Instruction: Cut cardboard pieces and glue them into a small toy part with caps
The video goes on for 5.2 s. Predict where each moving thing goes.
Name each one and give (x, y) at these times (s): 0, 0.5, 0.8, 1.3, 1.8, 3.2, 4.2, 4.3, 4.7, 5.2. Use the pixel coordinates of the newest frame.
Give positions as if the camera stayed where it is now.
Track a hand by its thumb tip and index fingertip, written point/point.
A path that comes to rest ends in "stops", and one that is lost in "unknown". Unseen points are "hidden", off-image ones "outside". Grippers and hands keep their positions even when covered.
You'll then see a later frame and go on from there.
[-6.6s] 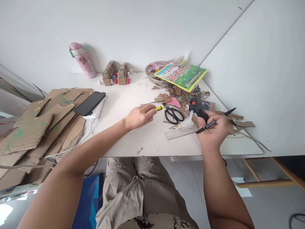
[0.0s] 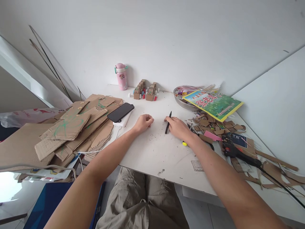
black marker pen: (168, 123) (162, 122) stops
left hand: (153, 120)/(150, 122) (156, 122)/(153, 124) (156, 118)/(154, 121) (137, 90)/(137, 90) (141, 95)/(140, 86) (141, 83)/(140, 79) (135, 81)/(135, 78) (138, 82)/(137, 79) (143, 89)/(144, 80) (142, 91)/(142, 85)
right hand: (169, 124)/(161, 123) (170, 123)/(162, 118) (154, 109)/(151, 101) (147, 86)/(149, 82) (143, 90)/(148, 85) (149, 80)/(152, 80) (142, 82)/(146, 82) (142, 82)/(146, 81) (146, 89)/(150, 85) (144, 95)/(146, 89)

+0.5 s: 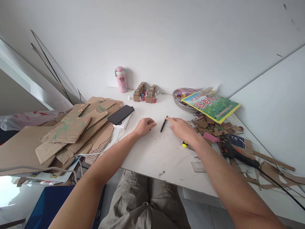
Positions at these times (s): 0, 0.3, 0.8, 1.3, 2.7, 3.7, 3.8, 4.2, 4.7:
left hand: (156, 124)/(153, 126) (156, 120)/(154, 123) (137, 93)/(137, 92) (141, 97)/(140, 89) (141, 85)/(140, 82) (135, 83)/(135, 81) (138, 85)/(137, 82) (143, 91)/(144, 83) (141, 93)/(142, 87)
right hand: (170, 125)/(161, 120) (154, 112)/(151, 104) (147, 89)/(149, 85) (143, 92)/(148, 88) (149, 82)/(152, 82) (141, 85)/(146, 84) (142, 85)/(145, 84) (145, 92)/(150, 88) (144, 97)/(146, 92)

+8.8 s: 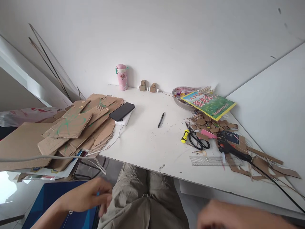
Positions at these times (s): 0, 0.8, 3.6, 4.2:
left hand: (116, 199)/(102, 211) (137, 87)/(140, 87) (104, 214)/(94, 215) (141, 192)/(127, 192)

